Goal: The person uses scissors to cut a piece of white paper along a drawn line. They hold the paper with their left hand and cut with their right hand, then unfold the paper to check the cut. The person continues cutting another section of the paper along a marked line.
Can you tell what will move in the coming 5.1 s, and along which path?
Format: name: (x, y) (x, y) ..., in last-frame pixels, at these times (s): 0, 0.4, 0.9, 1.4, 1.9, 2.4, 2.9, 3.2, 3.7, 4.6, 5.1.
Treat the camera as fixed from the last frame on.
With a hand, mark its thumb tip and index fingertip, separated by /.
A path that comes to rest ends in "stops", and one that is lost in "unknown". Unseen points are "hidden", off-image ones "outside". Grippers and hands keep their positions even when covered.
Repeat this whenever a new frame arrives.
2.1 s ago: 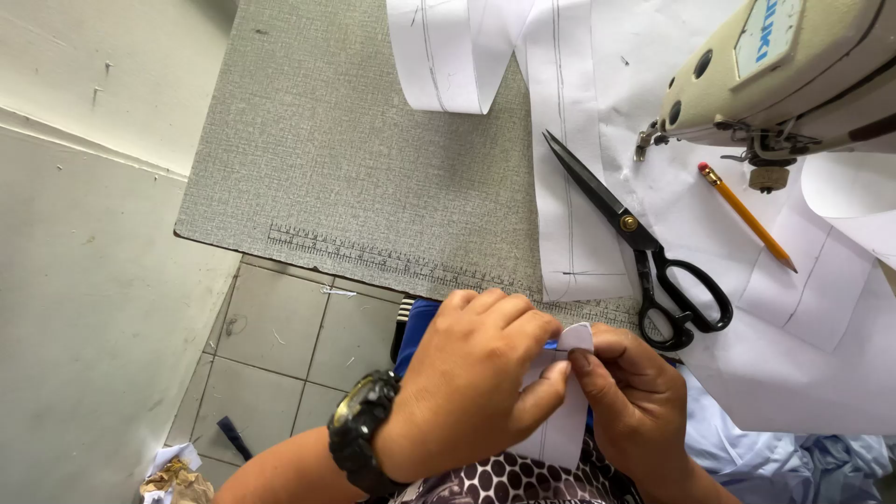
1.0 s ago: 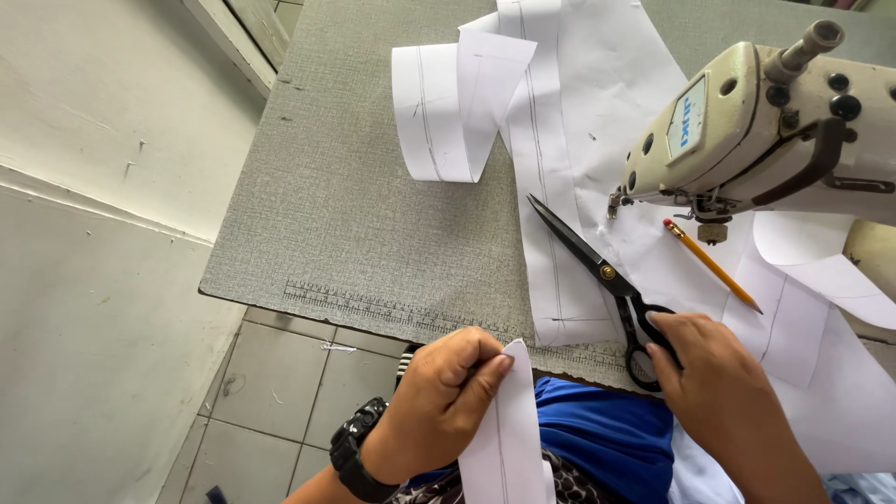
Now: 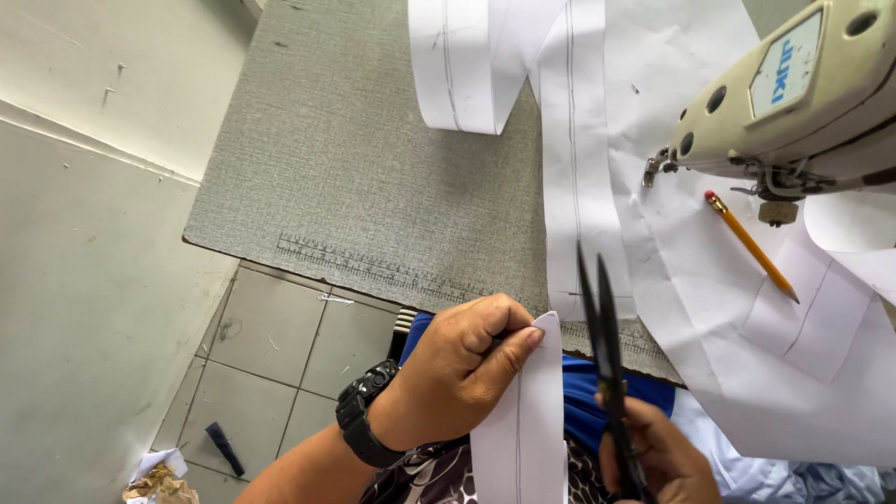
black tailor's scissors: (612, 392) (591, 410) (589, 409) (592, 406) (597, 408) (600, 410) (604, 416) (601, 415) (601, 414) (609, 409) (649, 333)
folded white paper collar pattern: (524, 423) (540, 416) (537, 416) (535, 418) (527, 424) (518, 430) (515, 432) (517, 431) (517, 429) (515, 433) (508, 440)
right hand: (603, 496)/(598, 400) (614, 490)/(575, 411) (587, 486)/(577, 411) (597, 493)/(584, 413) (609, 495)/(593, 417) (613, 484)/(599, 420) (624, 486)/(598, 426) (619, 487)/(601, 425) (616, 485)/(604, 420) (626, 480)/(605, 421) (646, 427)/(652, 339)

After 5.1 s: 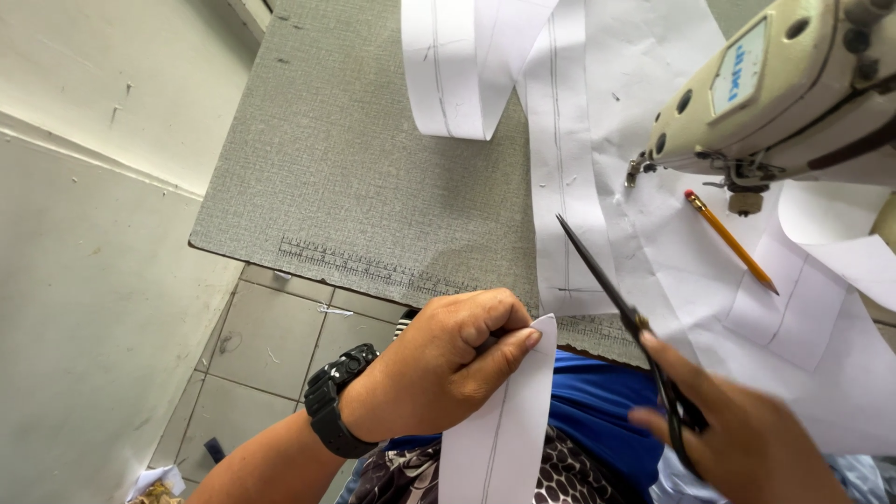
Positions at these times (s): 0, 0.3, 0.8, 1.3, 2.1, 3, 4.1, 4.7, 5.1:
black tailor's scissors: (640, 329) (631, 248) stops
folded white paper collar pattern: (501, 424) (499, 430) (511, 443) (530, 455) (570, 373) (580, 399) (580, 397) (573, 397) (568, 396)
left hand: (529, 342)/(522, 356) (520, 344)/(510, 359) (535, 359)/(525, 368) (502, 362)/(555, 336) (553, 362)/(542, 365) (566, 347)/(575, 361) (568, 349)/(577, 363) (563, 348)/(568, 362) (559, 343)/(564, 360)
right hand: (640, 424)/(645, 338) (625, 324)/(639, 246) (562, 407)/(540, 394) (599, 428)/(587, 413) (687, 331)/(604, 313) (608, 374)/(606, 363) (609, 375)/(606, 363) (603, 377)/(598, 366) (601, 378)/(599, 365)

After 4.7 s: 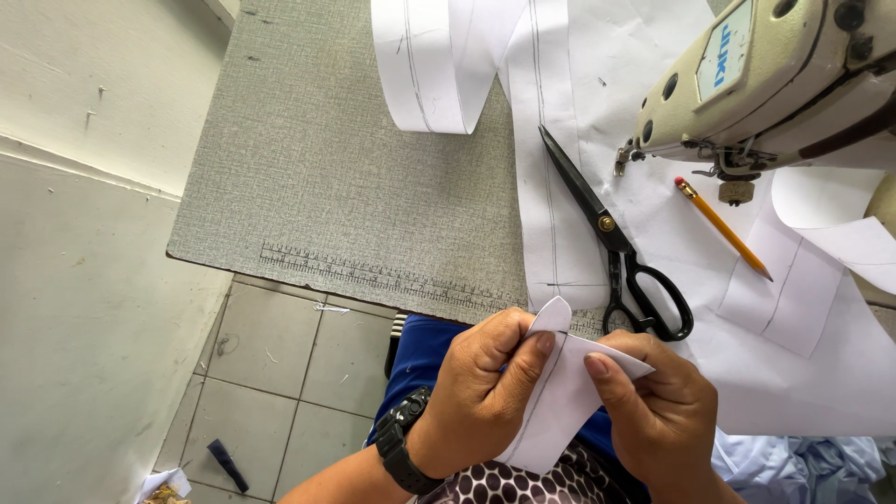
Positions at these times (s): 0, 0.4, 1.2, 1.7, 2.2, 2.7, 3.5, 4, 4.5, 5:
folded white paper collar pattern: (561, 391) (557, 390) (549, 407) (548, 397) (558, 422) (529, 372) (528, 357) (510, 319) (466, 292) (457, 305)
left hand: (547, 343)/(554, 356) (542, 338)/(550, 354) (545, 351)/(549, 359) (543, 356)/(542, 363) (553, 374)/(532, 395) (495, 302)/(490, 334) (489, 282)/(498, 309) (462, 252)/(463, 295) (416, 231)/(415, 274) (409, 256)/(407, 242)
right hand: (593, 368)/(588, 357) (592, 369)/(589, 356) (575, 355)/(564, 356) (574, 362)/(565, 358) (581, 364)/(566, 360) (554, 413)/(539, 408) (567, 415)/(551, 413) (577, 387)/(567, 357) (529, 354)/(520, 332) (507, 353)/(495, 319)

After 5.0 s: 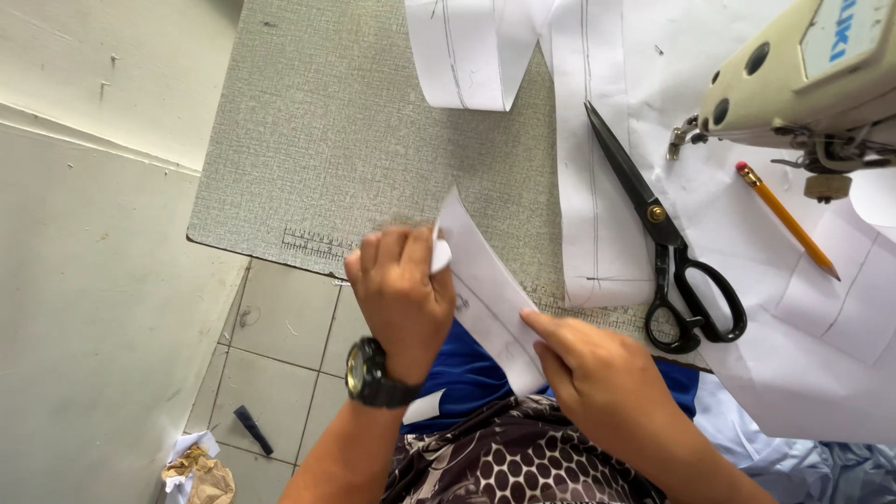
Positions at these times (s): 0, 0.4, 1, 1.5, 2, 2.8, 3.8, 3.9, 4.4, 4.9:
folded white paper collar pattern: (487, 297) (494, 329) (484, 309) (479, 308) (477, 310) (477, 311) (477, 312) (477, 312) (479, 310) (476, 294)
left hand: (436, 242)/(434, 227) (445, 272)/(443, 248) (449, 246)/(444, 241) (470, 295)/(439, 260) (468, 293)/(436, 258) (465, 292)/(433, 259) (464, 292)/(432, 261) (464, 292)/(432, 261) (481, 303)/(434, 261) (502, 303)/(446, 239)
right hand: (540, 350)/(527, 313) (545, 395)/(531, 352) (536, 376)/(524, 335) (540, 382)/(528, 339) (538, 383)/(526, 339) (539, 384)/(528, 339) (539, 383)/(528, 341) (539, 383)/(528, 341) (540, 381)/(530, 339) (545, 380)/(544, 340)

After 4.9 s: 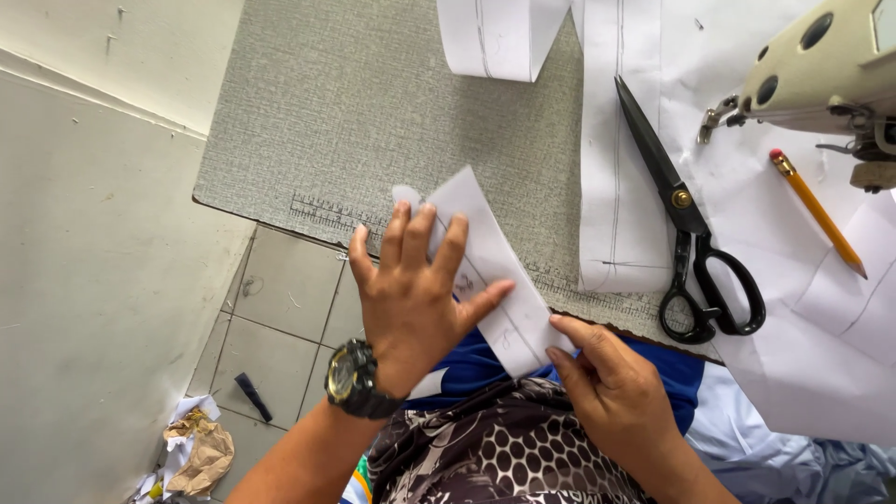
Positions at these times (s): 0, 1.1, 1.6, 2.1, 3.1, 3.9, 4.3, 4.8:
black tailor's scissors: (686, 213) (686, 213) (686, 213) (686, 213) (687, 228) (675, 446) (654, 431) (651, 440)
left hand: (514, 282)/(459, 213) (506, 272)/(450, 207) (505, 270)/(449, 208) (506, 273)/(450, 208) (524, 302)/(453, 205) stops
right hand: (553, 362)/(555, 321) (546, 366)/(562, 317) (546, 366)/(561, 317) (547, 369)/(563, 318) (714, 340)/(721, 271) outside/(707, 478) outside/(679, 449) outside/(675, 468)

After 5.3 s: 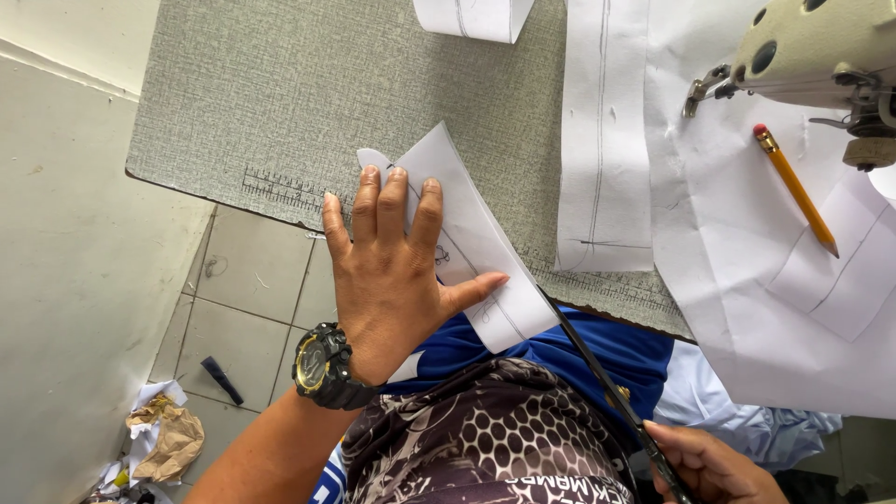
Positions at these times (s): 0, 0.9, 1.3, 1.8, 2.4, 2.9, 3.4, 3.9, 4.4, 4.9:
black tailor's scissors: (626, 406) (614, 384) (603, 374) (592, 365) (572, 351) (558, 343) (542, 332) (526, 310) (505, 285) (493, 257)
left hand: (506, 276)/(431, 180) (503, 276)/(427, 182) (499, 270)/(427, 184) (458, 236)/(423, 184) (455, 233)/(421, 184) (453, 231)/(419, 184) (446, 229)/(420, 183) (437, 225)/(417, 179) stops
right hand: (671, 495)/(647, 433) (657, 486)/(644, 411) (650, 477)/(634, 398) (638, 472)/(627, 392) (613, 461)/(604, 382) (593, 453)/(590, 376) (573, 440)/(574, 364) (556, 418)/(562, 354) (539, 397)/(541, 336) (535, 381)/(533, 316)

